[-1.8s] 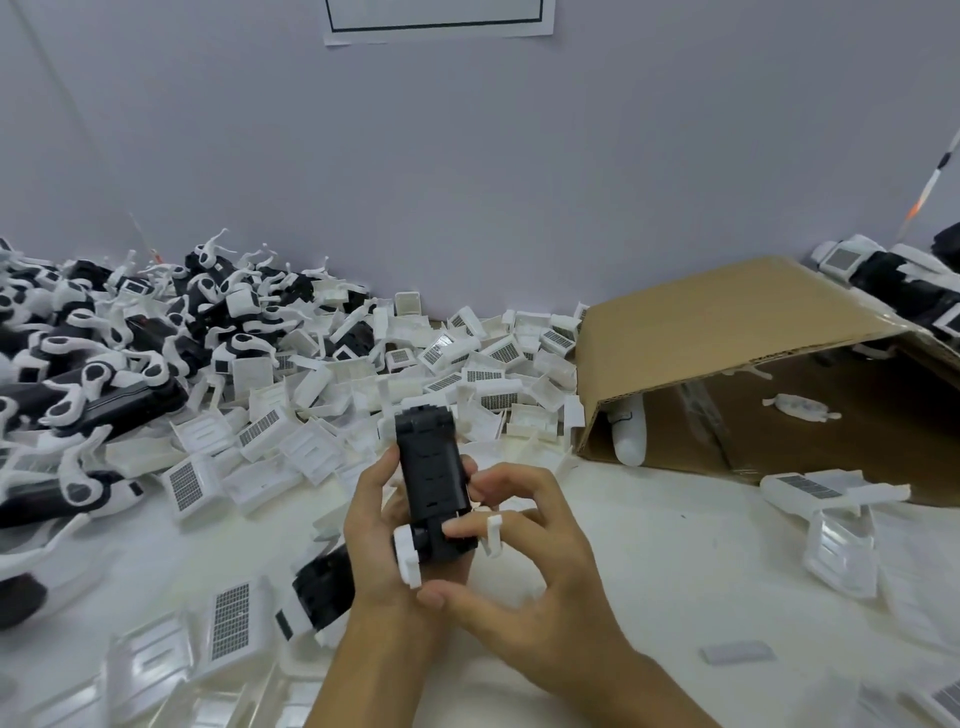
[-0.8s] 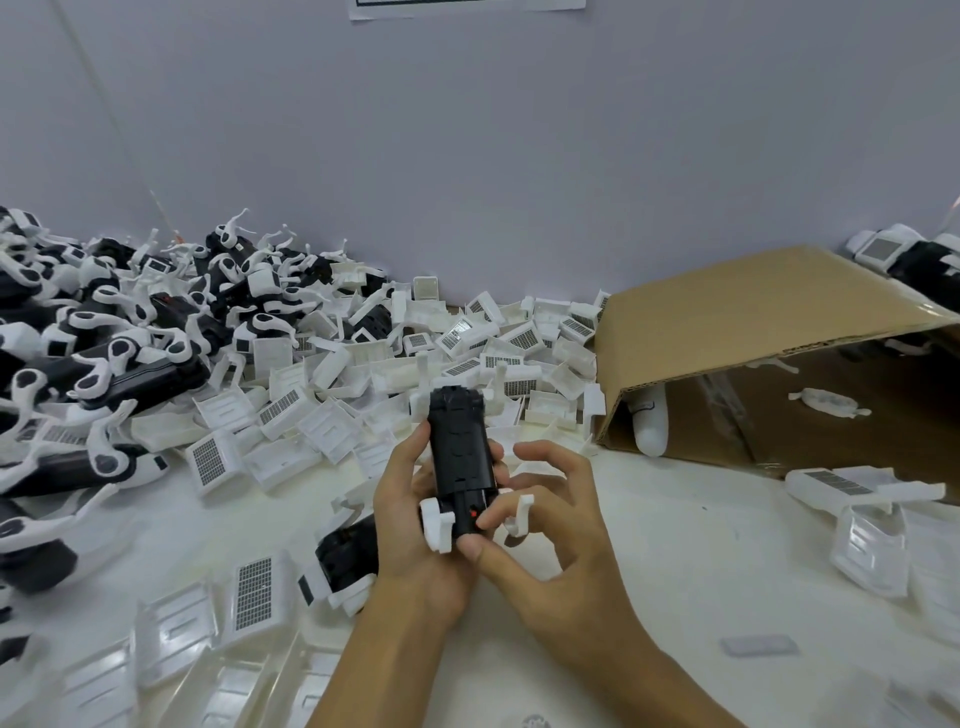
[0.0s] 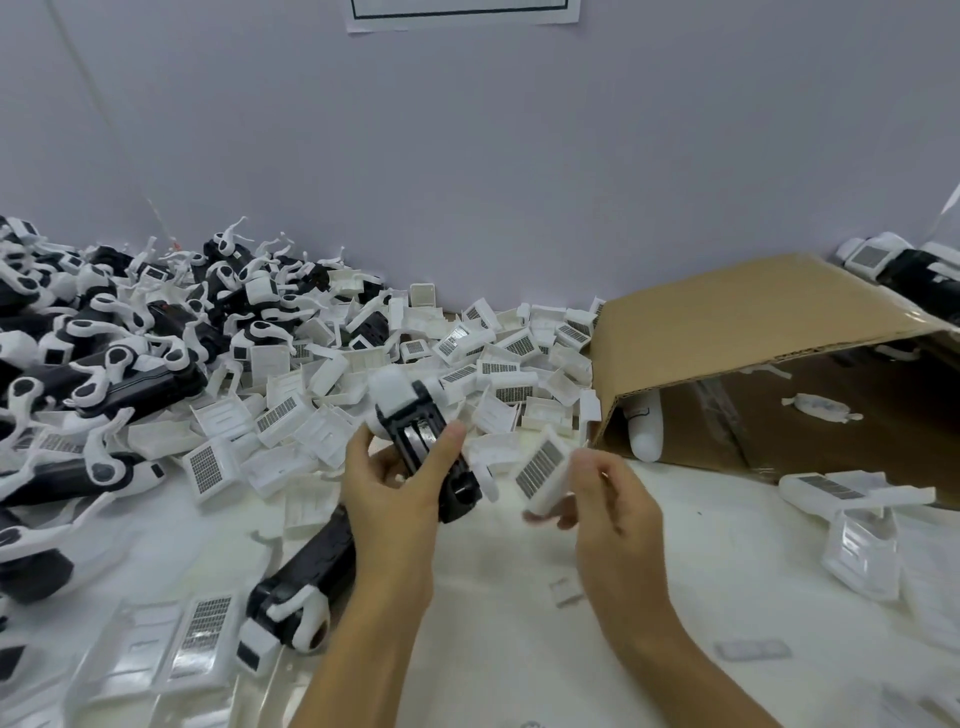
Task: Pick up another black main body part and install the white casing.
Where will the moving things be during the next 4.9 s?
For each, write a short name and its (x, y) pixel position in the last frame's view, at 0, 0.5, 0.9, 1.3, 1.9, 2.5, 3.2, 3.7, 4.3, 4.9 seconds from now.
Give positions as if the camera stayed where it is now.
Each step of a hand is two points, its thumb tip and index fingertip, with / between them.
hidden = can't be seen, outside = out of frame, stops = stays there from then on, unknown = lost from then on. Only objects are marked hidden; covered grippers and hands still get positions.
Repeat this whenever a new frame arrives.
black robot dog body with white legs: (429, 450) (495, 475) (481, 463) (482, 451) (508, 456) (514, 459) (486, 462) (481, 450) (509, 449) (491, 443)
white casing with grid pattern: (543, 473) (558, 486) (522, 483) (524, 459) (534, 462) (523, 456) (516, 452) (529, 479) (544, 512) (539, 454)
left hand: (464, 426)/(408, 401) (512, 484)/(467, 394) (492, 453)/(443, 377) (472, 439)/(436, 371) (545, 472)/(496, 393) (517, 446)/(482, 377) (491, 439)/(475, 408) (447, 414)/(412, 380) (525, 467)/(507, 394) (484, 456)/(458, 387)
right hand: (569, 455)/(550, 475) (581, 451)/(549, 450) (507, 519)/(500, 461) (521, 491)/(519, 444) (520, 485)/(547, 442) (508, 490)/(517, 442) (502, 498)/(531, 460) (581, 451)/(556, 429) (559, 449)/(528, 454) (525, 473)/(561, 431)

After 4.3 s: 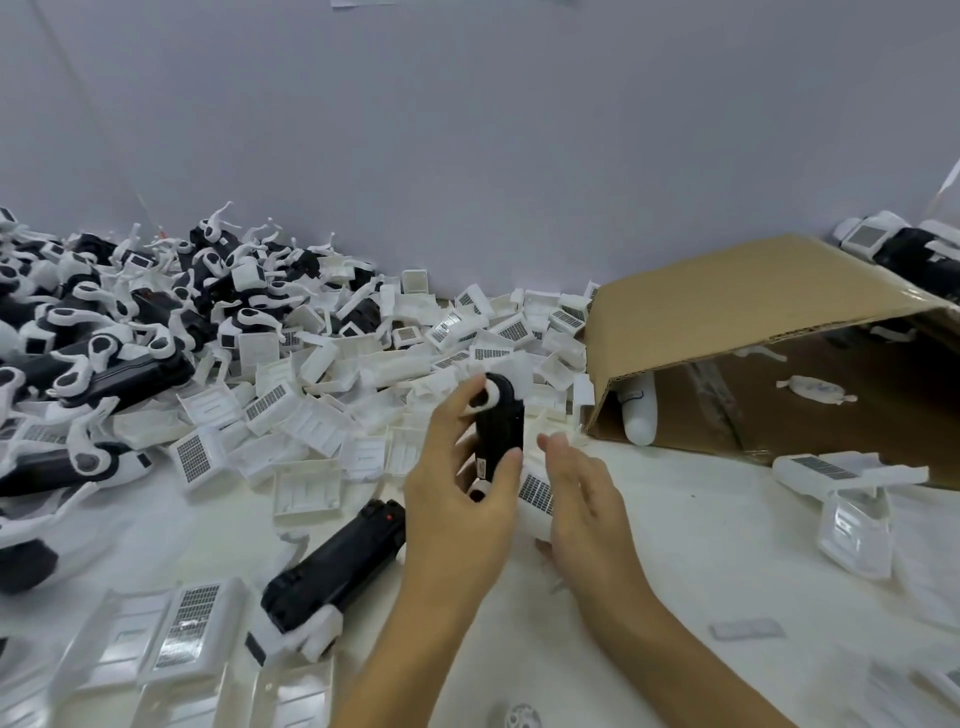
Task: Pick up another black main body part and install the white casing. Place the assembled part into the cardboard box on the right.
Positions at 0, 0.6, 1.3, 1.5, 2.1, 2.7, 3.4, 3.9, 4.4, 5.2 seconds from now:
black robot dog body with white legs: (499, 432) (481, 427) (516, 451) (521, 454) (541, 449) (511, 474) outside hidden hidden hidden
white casing with grid pattern: (535, 495) (530, 437) (524, 453) (522, 454) (548, 433) (494, 479) outside hidden hidden hidden
black robot dog body with white legs: (336, 569) (336, 569) (336, 569) (336, 569) (336, 569) (336, 569) (330, 528) (326, 506) (475, 433) (594, 481)
left hand: (516, 451)/(497, 376) (475, 440)/(447, 370) (515, 433)/(481, 383) (507, 430)/(491, 382) (555, 450)/(521, 393) (475, 444)/(549, 421) (494, 441)/(492, 451) (349, 500)/(337, 426) (449, 416)/(399, 355) (600, 472)/(589, 461)
right hand: (550, 432)/(519, 438) (517, 457)/(553, 414) (517, 460)/(531, 421) (541, 439)/(504, 454) (570, 427)/(520, 435) (475, 501)/(518, 473) outside (621, 500)/(602, 501) (587, 493)/(567, 501) (552, 545)/(594, 463)

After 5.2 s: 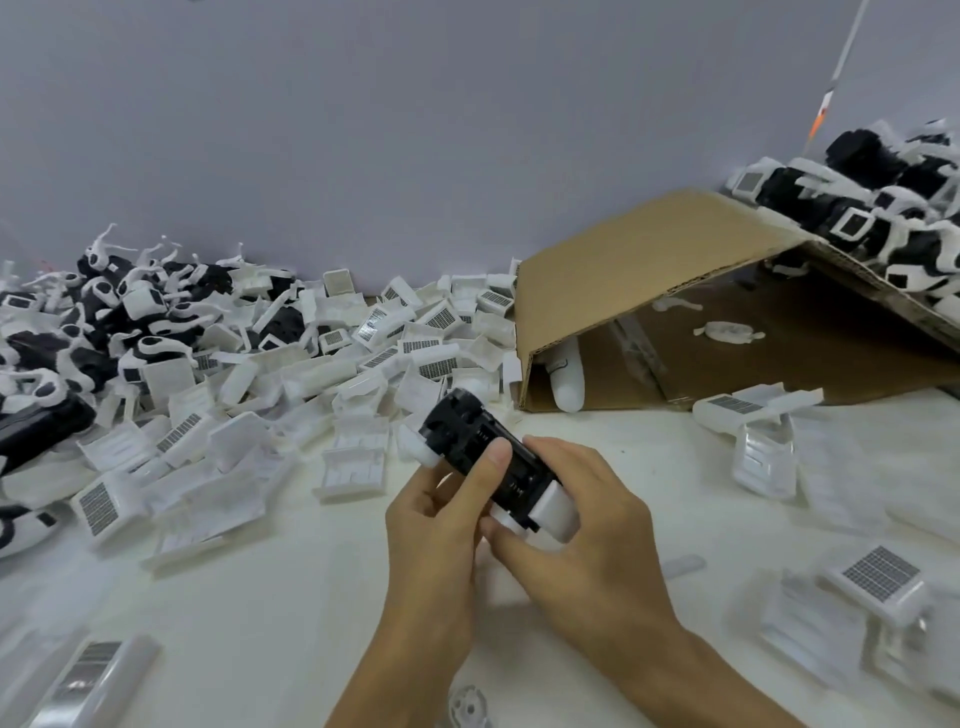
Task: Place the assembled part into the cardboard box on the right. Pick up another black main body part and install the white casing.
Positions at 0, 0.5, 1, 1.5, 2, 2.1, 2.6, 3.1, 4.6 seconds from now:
black robot dog body with white legs: (492, 458) (520, 457) (504, 487) (503, 449) (484, 478) (471, 476) (481, 477) (487, 481) (533, 435)
left hand: (507, 447)/(507, 437) (442, 497)/(469, 479) (484, 502)/(505, 475) (475, 449)/(487, 442) (485, 441)/(501, 442) (472, 432)/(490, 439) (478, 438)/(500, 448) (495, 434)/(508, 449) (405, 456)/(415, 443)
right hand: (483, 525)/(513, 438) (504, 497)/(529, 429) (505, 502)/(490, 437) (478, 523)/(490, 474) (536, 492)/(455, 495) (537, 515)/(441, 495) (498, 527)/(462, 493) (495, 504)/(461, 498) (525, 477)/(547, 404)

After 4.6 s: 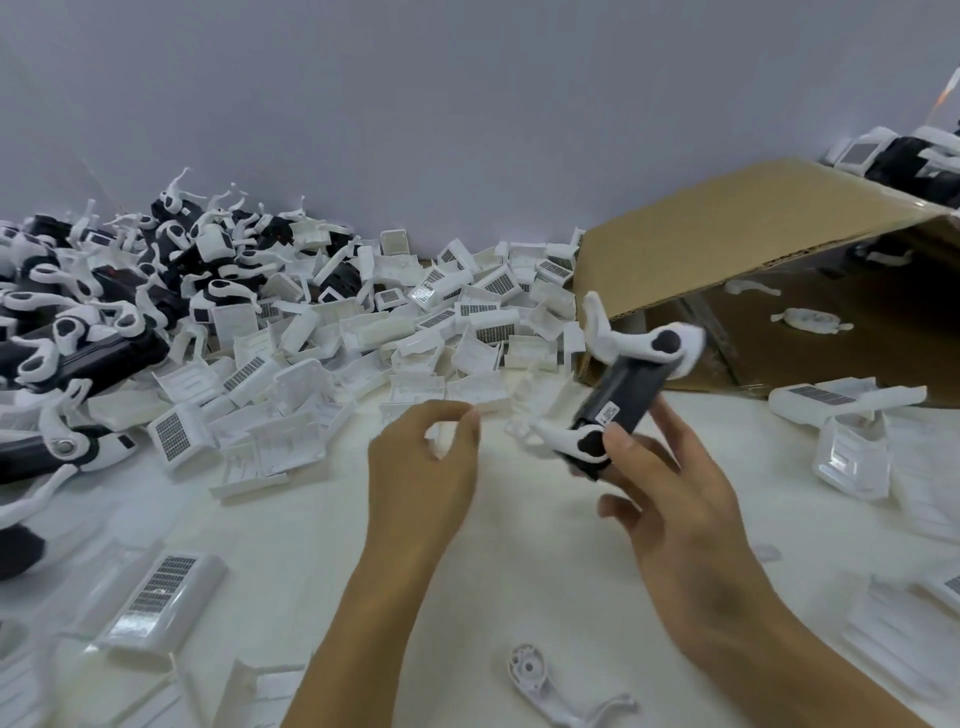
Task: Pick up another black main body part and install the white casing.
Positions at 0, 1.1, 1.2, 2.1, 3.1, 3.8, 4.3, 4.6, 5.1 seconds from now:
black robot dog body with white legs: (622, 398) (613, 457) (625, 456) (598, 450) (601, 456) (617, 445) (719, 420) (571, 415) (615, 424)
white casing with grid pattern: hidden (576, 428) (579, 436) (559, 417) (600, 446) (616, 442) (742, 407) (553, 422) (615, 424)
left hand: (467, 414)/(479, 401) (583, 436)/(608, 392) (591, 486)/(618, 398) (586, 448)/(570, 373) (604, 436)/(605, 437) (622, 431)/(613, 411) (583, 397)/(610, 409) (550, 392)/(576, 396) (559, 401)/(576, 419)
right hand: (608, 442)/(623, 373) (640, 425)/(584, 402) (658, 412)/(589, 403) (606, 427)/(578, 400) (632, 403)/(574, 409) (645, 409)/(613, 394) (737, 373)/(666, 369) (577, 487)/(588, 398) (623, 439)/(631, 401)

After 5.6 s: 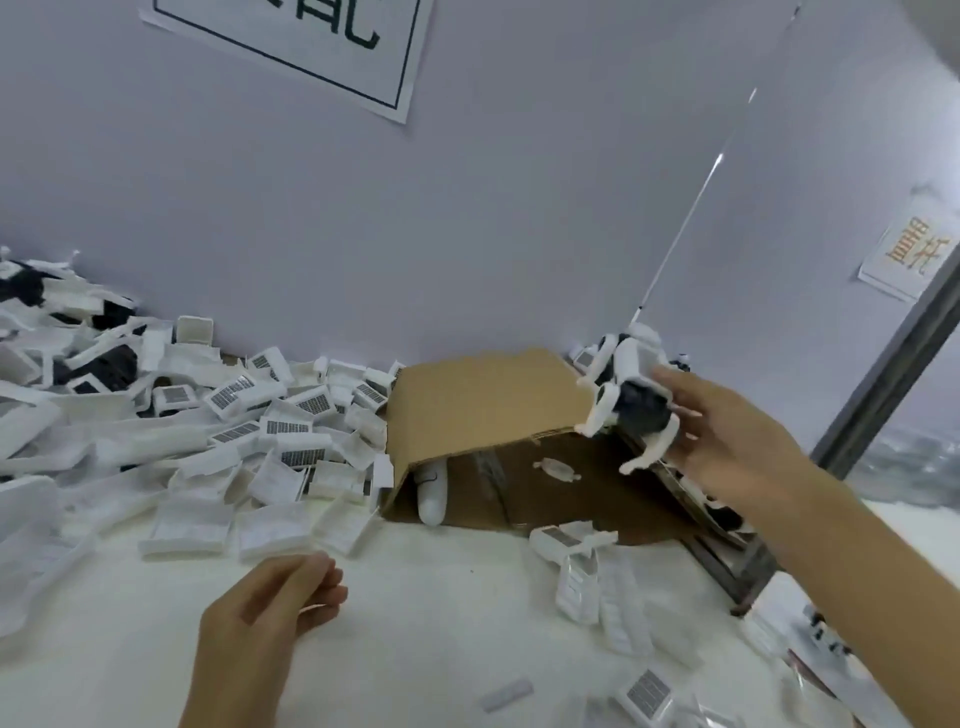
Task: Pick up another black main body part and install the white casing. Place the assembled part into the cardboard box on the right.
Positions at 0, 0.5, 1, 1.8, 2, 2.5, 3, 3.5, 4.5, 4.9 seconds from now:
black robot dog body with white legs: outside outside outside (266, 497) (358, 632) (407, 549) (360, 588) (370, 617) (322, 589) (336, 597)
left hand: (318, 567)/(331, 574) (328, 567)/(343, 584) (152, 417)/(167, 407) (280, 484)/(298, 472) (374, 596)/(381, 601) (324, 564)/(341, 595) (371, 587)/(366, 568) (309, 642)/(357, 557) (302, 561)/(368, 572) (308, 571)/(378, 577)
right hand: (648, 372)/(641, 381) (407, 531)/(392, 547) (345, 554)/(329, 568) (334, 580)/(382, 465) (369, 664)/(390, 521) (422, 578)/(422, 545) (336, 673)/(368, 585) (319, 710)/(392, 547) outside/(335, 651) (330, 708)/(342, 681)

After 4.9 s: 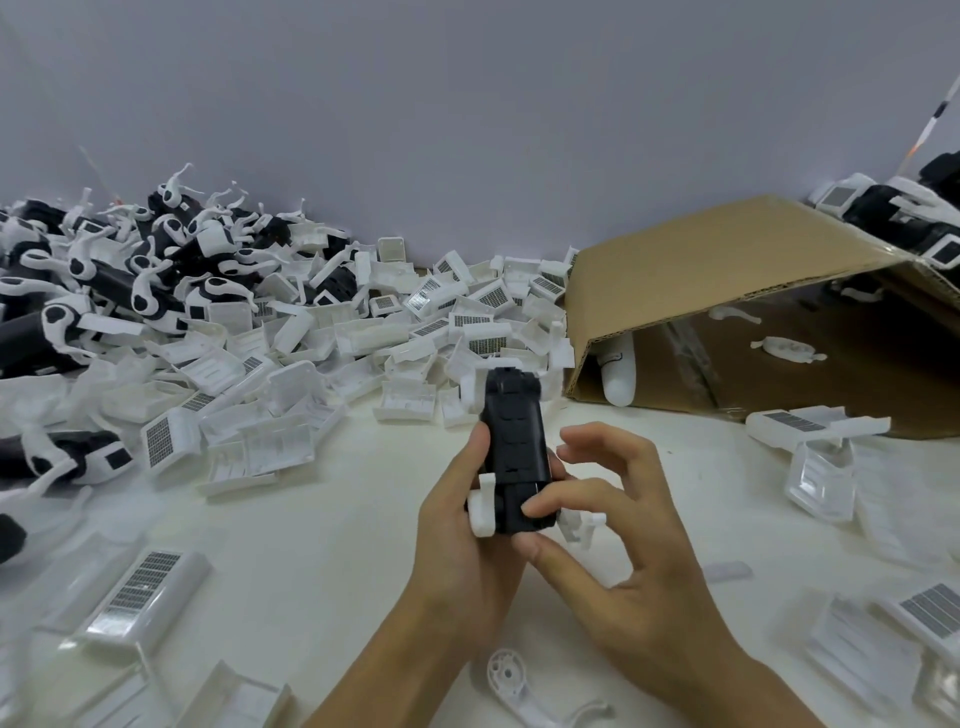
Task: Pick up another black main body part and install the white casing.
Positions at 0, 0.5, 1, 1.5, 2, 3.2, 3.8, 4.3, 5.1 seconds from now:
black robot dog body with white legs: (516, 449) (512, 448) (486, 426) (571, 457) (585, 452) (571, 463) (585, 483) (569, 469) (551, 438)
white casing with grid pattern: (279, 449) (279, 449) (279, 449) (366, 442) (480, 434) (560, 471) (577, 483) (578, 466) (557, 454)
left hand: (489, 425)/(558, 437) (488, 429)/(551, 432) (494, 423)/(530, 407) (301, 480)/(297, 433) (461, 413)/(478, 366) (600, 490)/(565, 448) (571, 472)/(581, 445) (573, 448)/(572, 424) (484, 392)/(570, 417)
right hand: (521, 542)/(528, 520) (514, 543)/(512, 504) (583, 486)/(556, 424) (607, 459)/(572, 432) (594, 466)/(559, 439) (583, 447)/(545, 461) (608, 452)/(571, 482) (577, 455)/(570, 423) (523, 479)/(575, 454)

